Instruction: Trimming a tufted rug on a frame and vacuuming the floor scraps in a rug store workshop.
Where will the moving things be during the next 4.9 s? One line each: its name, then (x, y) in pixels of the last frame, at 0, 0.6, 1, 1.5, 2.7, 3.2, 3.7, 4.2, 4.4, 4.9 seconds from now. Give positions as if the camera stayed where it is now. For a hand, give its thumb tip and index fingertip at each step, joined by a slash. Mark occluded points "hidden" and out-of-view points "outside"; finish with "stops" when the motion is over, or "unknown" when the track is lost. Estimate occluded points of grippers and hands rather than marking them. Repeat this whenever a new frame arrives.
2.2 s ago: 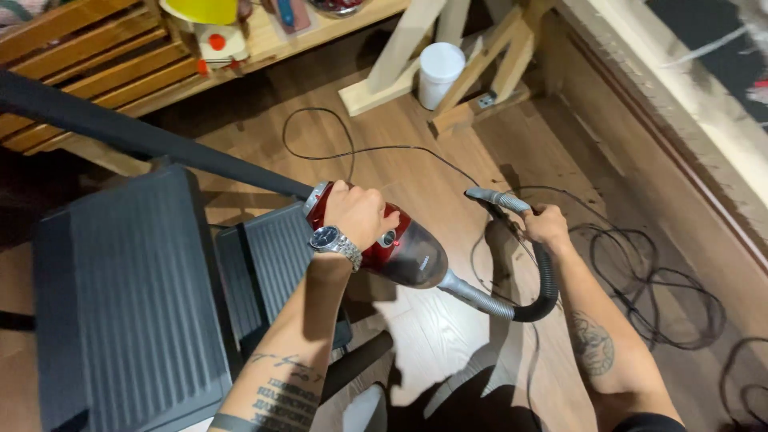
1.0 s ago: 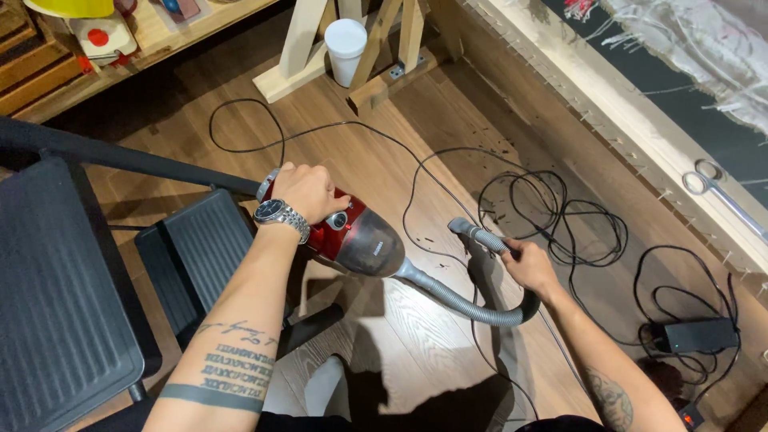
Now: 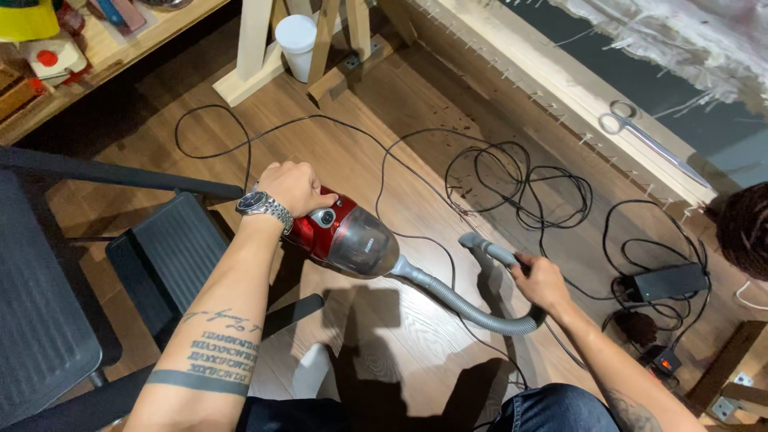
red handheld vacuum cleaner with grey hose: (350, 238) (372, 241) (393, 228) (416, 241) (347, 198) (349, 191) (363, 189) stops
left hand: (333, 201)/(315, 198) (360, 200)/(341, 193) (392, 197)/(366, 184) (420, 192)/(399, 180) (332, 162)/(308, 171) (333, 160)/(310, 174) (346, 158)/(326, 170) (340, 159)/(321, 172) (340, 158)/(322, 172) (341, 153)/(325, 165)
right hand: (514, 266)/(517, 253) (535, 294)/(542, 290) (534, 268)/(544, 259) (479, 237)/(490, 230) (485, 215)/(494, 206) (495, 203)/(498, 196) (516, 183)/(524, 190) (490, 176)/(495, 177) (484, 174)/(492, 179) (517, 181)/(521, 188)

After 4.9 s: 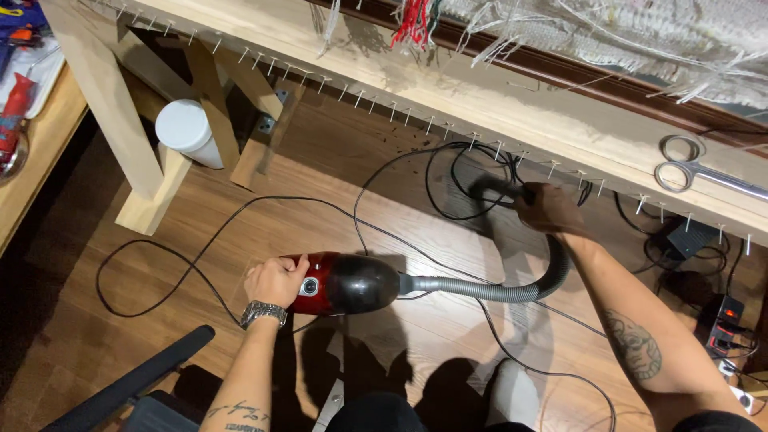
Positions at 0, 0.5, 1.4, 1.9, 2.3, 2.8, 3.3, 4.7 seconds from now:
red handheld vacuum cleaner with grey hose: (346, 283) (342, 287) (333, 272) (328, 275) (320, 271) (318, 269) (320, 273) (349, 296)
left hand: (307, 257)/(295, 277) (306, 256)/(295, 279) (303, 251)/(298, 266) (298, 253)/(294, 269) (300, 255)/(293, 267) (295, 251)/(293, 271) (292, 253)/(290, 272) (309, 262)/(298, 283)
right hand: (517, 199)/(522, 201) (480, 185)/(485, 186) (482, 142)/(488, 146) (430, 156)/(438, 152) (433, 133)/(449, 149) (417, 119)/(435, 133) (366, 155)/(375, 158) (551, 230)/(548, 231)

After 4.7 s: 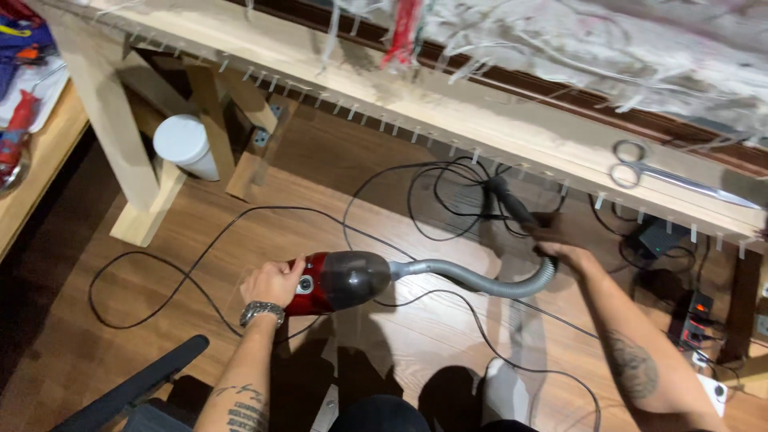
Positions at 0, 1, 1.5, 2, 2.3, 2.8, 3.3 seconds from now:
red handheld vacuum cleaner with grey hose: (341, 281) (370, 343) (332, 302) (292, 222) (293, 214) (280, 322) (280, 322)
left hand: (302, 257)/(291, 279) (309, 321)/(291, 325) (273, 298)/(266, 294) (272, 240)/(260, 238) (269, 223)/(252, 217) (363, 223)/(367, 214) unknown
right hand: (526, 225)/(524, 227) (585, 290)/(580, 290) (625, 255)/(611, 252) (569, 241)/(572, 215) (586, 271)/(575, 259) (570, 271)/(553, 254) outside

